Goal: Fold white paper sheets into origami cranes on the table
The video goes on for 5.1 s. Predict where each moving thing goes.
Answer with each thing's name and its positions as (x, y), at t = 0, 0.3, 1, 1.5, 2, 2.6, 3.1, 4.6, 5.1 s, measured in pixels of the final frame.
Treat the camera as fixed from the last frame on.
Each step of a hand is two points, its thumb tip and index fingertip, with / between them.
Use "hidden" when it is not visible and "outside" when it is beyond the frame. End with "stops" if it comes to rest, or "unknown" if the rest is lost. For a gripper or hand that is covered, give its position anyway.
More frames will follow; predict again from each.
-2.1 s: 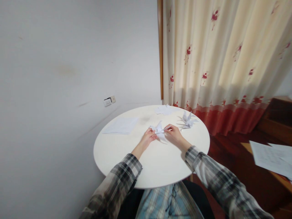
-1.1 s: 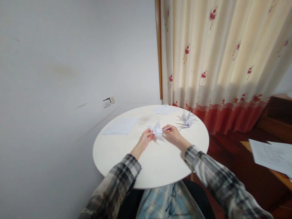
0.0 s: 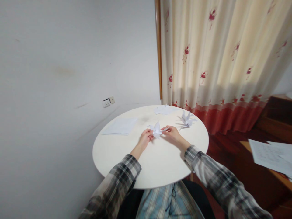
white origami crane: (157, 131) (157, 131) (157, 132) (157, 132) (156, 133) (156, 133) (157, 132) (158, 131) (165, 124)
right hand: (162, 132)/(162, 131) (162, 133)/(161, 131) (163, 133)/(162, 131) (162, 133)/(163, 131) (162, 134)/(163, 134) (162, 133)/(163, 133) (161, 133)/(162, 132) (164, 130)/(164, 131) (171, 124)/(171, 122)

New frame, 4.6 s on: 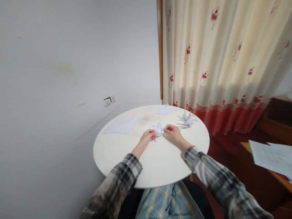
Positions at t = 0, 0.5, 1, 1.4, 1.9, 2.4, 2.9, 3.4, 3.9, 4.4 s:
white origami crane: (159, 130) (167, 124) (172, 118) (177, 117) stops
white paper sheet: (121, 125) (121, 125) (121, 125) (121, 125) (121, 125) (121, 125) (121, 125) (121, 126) (120, 126) (128, 125)
left hand: (157, 132)/(155, 133) (156, 132)/(156, 131) (156, 132)/(156, 132) (157, 132)/(156, 132) (156, 132)/(156, 132) (154, 132)/(152, 129) (136, 131)/(133, 126) (132, 131)/(130, 131) (129, 133)/(131, 135) (137, 129)/(138, 130)
right hand: (165, 130)/(165, 131) (172, 123)/(173, 122) (177, 123)/(173, 120) (175, 124)/(176, 117) (177, 124)/(176, 121) (173, 128)/(171, 130) (173, 129)/(171, 131) (173, 129)/(171, 131) (171, 130)/(171, 130) (171, 129)/(170, 128)

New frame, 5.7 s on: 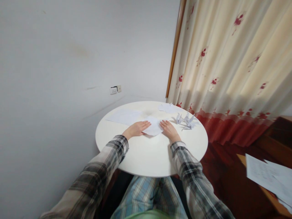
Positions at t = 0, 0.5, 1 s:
left hand: (145, 133)/(151, 126) (135, 126)/(140, 125) (133, 124)/(137, 121)

